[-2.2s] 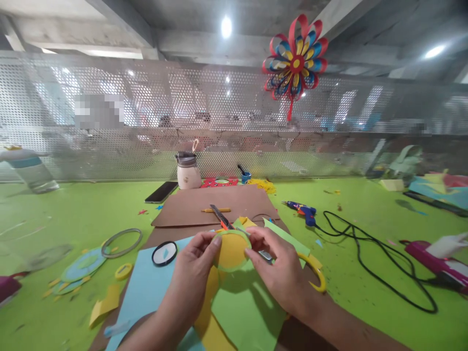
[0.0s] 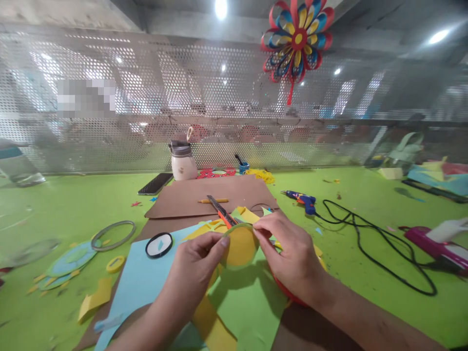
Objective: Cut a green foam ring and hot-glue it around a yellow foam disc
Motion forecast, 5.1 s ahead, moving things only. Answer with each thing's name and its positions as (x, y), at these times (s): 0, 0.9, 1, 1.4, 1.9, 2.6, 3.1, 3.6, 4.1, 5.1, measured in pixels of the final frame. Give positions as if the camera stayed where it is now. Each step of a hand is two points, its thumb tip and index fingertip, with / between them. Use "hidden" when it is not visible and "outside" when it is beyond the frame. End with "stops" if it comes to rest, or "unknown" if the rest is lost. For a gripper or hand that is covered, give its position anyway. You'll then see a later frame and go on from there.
yellow foam disc: (240, 247) (235, 238) (235, 237) (236, 240) (240, 233) (240, 235) (242, 231) (233, 225) stops
green foam ring: (240, 246) (235, 237) (235, 236) (236, 237) (223, 248) (229, 238) (229, 256) (222, 253) (221, 243) (219, 238)
left hand: (233, 239)/(234, 251) (227, 234)/(231, 236) (227, 234)/(231, 238) (229, 236)/(230, 241) (226, 234)/(235, 235) (226, 237)/(236, 235) (226, 237)/(235, 237) (217, 229)/(227, 229) stops
right hand: (262, 232)/(253, 233) (255, 233)/(257, 239) (254, 235)/(257, 243) (253, 240)/(252, 244) (240, 276)/(225, 265) (241, 282)/(240, 246) (244, 280)/(232, 260) (243, 277)/(229, 256) (246, 272)/(230, 247) (262, 242)/(258, 241)

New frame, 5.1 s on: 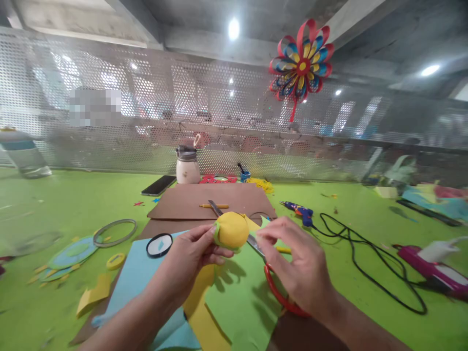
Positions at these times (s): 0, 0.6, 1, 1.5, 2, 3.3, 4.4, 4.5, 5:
yellow foam disc: (233, 230) (228, 226) (226, 227) (226, 229) (233, 234) (231, 240) stops
blue hot glue gun: (302, 213) (302, 213) (301, 212) (327, 183) (266, 227) (253, 243) (258, 242) stops
right hand: (261, 245)/(257, 244) (312, 208)/(311, 205) (300, 209)/(300, 209) (314, 190)/(304, 189) (278, 246)/(269, 241) (266, 263)/(257, 241) (266, 263)/(256, 239) (267, 265)/(257, 241) (267, 262)/(258, 237)

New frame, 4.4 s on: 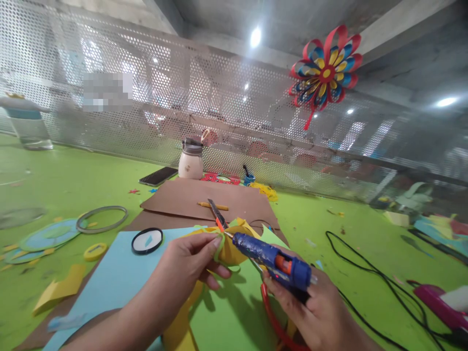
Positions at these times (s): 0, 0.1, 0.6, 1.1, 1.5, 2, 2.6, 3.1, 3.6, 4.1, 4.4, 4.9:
blue hot glue gun: (275, 260) (275, 261) (277, 260) (275, 261) (278, 259) (279, 258) (280, 253) (281, 251) (283, 249) (284, 247) (281, 252) (282, 252)
right hand: (269, 283)/(261, 251) (270, 285)/(261, 254) (270, 282)/(264, 250) (270, 283)/(262, 251) (273, 278)/(264, 251) (274, 276)/(268, 249) (275, 271)/(268, 244) (277, 269)/(269, 249) (280, 267)/(273, 252) (282, 266)/(275, 251) (278, 269)/(270, 247) (281, 271)/(272, 246)

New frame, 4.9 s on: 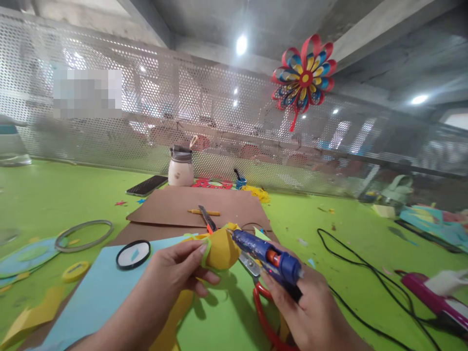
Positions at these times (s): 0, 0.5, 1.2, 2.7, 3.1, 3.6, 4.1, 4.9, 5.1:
yellow foam disc: (222, 250) (220, 248) (221, 255) (224, 263) (230, 264) (231, 266) (232, 265) (236, 273) (241, 284)
green foam ring: (205, 256) (204, 255) (206, 257) (222, 258) (230, 259) (231, 261) (233, 263) (236, 269) (243, 282)
blue hot glue gun: (268, 255) (271, 252) (262, 273) (278, 232) stops
left hand: (216, 248)/(217, 252) (215, 247)/(217, 249) (218, 249)/(220, 253) (219, 252)/(223, 263) (225, 255)/(220, 279) (226, 259)/(219, 283) (226, 259)/(218, 287) (230, 265)/(221, 296) (234, 274)/(235, 297)
right hand: (268, 276)/(259, 250) (270, 271)/(261, 252) (261, 295)/(254, 259) (245, 264)/(243, 271) (251, 256)/(251, 263) (251, 253)/(252, 260) (256, 250)/(256, 260) (251, 258)/(251, 233) (241, 269)/(243, 234)

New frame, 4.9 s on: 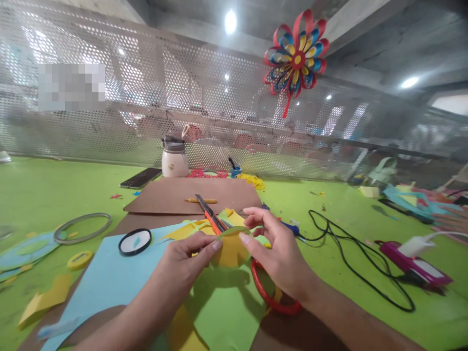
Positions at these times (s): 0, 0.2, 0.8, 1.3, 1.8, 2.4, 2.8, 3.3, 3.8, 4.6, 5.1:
yellow foam disc: (233, 250) (238, 258) (237, 260) (237, 256) (236, 253) (235, 256) (238, 261) (240, 265) (238, 277) (228, 270) (231, 274)
green foam ring: (233, 246) (239, 256) (237, 260) (237, 256) (236, 253) (235, 256) (238, 261) (240, 265) (238, 277) (228, 270) (231, 274)
left hand: (226, 242)/(220, 269) (231, 250)/(232, 269) (230, 247)/(230, 272) (231, 244)/(221, 274) (225, 243)/(224, 262) (226, 242)/(226, 259) (229, 246)/(227, 266) (228, 248)/(225, 273) (236, 250)/(231, 267) (229, 242)/(222, 261) (237, 254)/(233, 256)
right hand: (246, 236)/(245, 214) (237, 246)/(238, 216) (246, 236)/(245, 213) (254, 233)/(251, 213) (257, 231)/(251, 216) (253, 233)/(251, 216) (252, 237)/(249, 217) (253, 234)/(249, 219) (247, 242)/(243, 224) (244, 255)/(241, 229) (248, 257)/(242, 230)

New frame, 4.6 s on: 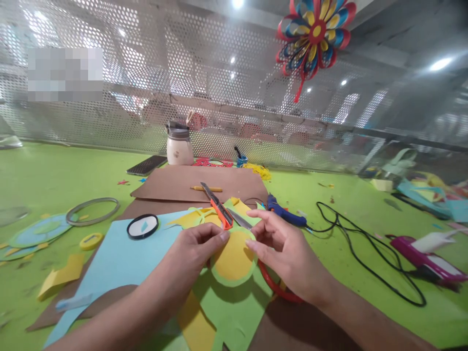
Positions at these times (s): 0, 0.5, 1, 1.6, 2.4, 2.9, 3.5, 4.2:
yellow foam disc: (234, 256) (237, 261) (232, 267) (224, 261) (232, 261) (237, 263) (238, 268) (243, 262)
green foam ring: (234, 256) (237, 261) (232, 267) (224, 261) (232, 261) (237, 263) (238, 268) (243, 262)
left hand: (235, 230)/(228, 248) (244, 242)/(239, 243) (243, 241)/(238, 247) (232, 229)/(229, 240) (232, 232)/(229, 242) (222, 224)/(230, 247) (236, 240)/(230, 252) (239, 239)/(228, 253)
right hand: (250, 243)/(247, 217) (254, 245)/(249, 218) (251, 245)/(242, 220) (243, 256)/(238, 229) (254, 232)/(245, 221) (250, 244)/(246, 221) (242, 258)/(237, 228) (246, 247)/(242, 221)

